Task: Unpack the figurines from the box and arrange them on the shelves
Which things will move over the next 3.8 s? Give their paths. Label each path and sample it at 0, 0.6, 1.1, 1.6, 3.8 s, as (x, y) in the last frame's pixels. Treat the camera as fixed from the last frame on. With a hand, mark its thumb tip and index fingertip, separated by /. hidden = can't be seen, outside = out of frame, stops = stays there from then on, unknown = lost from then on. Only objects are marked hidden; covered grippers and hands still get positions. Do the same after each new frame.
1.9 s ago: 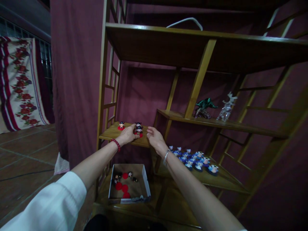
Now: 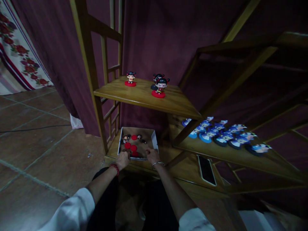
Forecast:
right hand: (147, 153)/(144, 151) (141, 153)/(140, 153) (145, 144)/(145, 140) unknown

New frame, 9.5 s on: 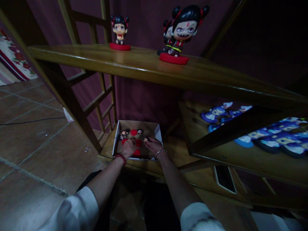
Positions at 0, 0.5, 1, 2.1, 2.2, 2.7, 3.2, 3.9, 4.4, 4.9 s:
left hand: (133, 144)/(136, 144) (132, 148)/(136, 147) (137, 154)/(139, 149) (143, 154)/(140, 154) stops
right hand: (146, 141)/(146, 138) (145, 140)/(145, 136) (143, 140)/(143, 136) (138, 141)/(139, 137) (138, 141)/(139, 137) (138, 141)/(139, 137) (138, 143)/(138, 138) (139, 142)/(139, 138) stops

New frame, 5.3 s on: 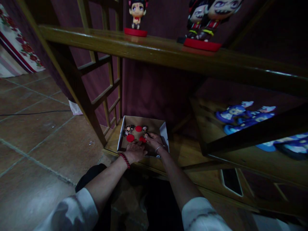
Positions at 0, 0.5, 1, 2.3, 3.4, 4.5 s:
left hand: (148, 152)/(144, 151) (148, 152)/(144, 151) (148, 152)/(144, 151) (148, 152)/(144, 150) (144, 147)/(142, 145) (143, 136)/(146, 136)

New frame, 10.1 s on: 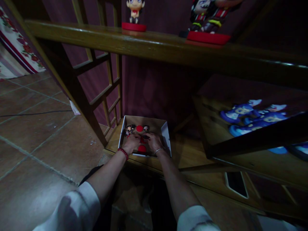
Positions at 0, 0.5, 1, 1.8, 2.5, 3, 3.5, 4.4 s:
round red figurine base: (142, 140) (142, 140) (142, 140) (142, 139) (142, 140) (143, 139) (144, 138) (147, 148)
left hand: (141, 141)/(143, 140) (141, 140)/(143, 139) (140, 139)/(144, 135) (143, 139)/(145, 136) (140, 141)/(143, 140) (140, 140)/(142, 137) (144, 139)/(144, 135) (149, 145)/(146, 142)
right hand: (145, 140)/(141, 136) (145, 140)/(142, 136) (146, 140)/(142, 135) (148, 140)/(143, 136) (147, 142)/(144, 136) (146, 139)/(144, 136) (147, 139)/(146, 135) (149, 144)/(148, 137)

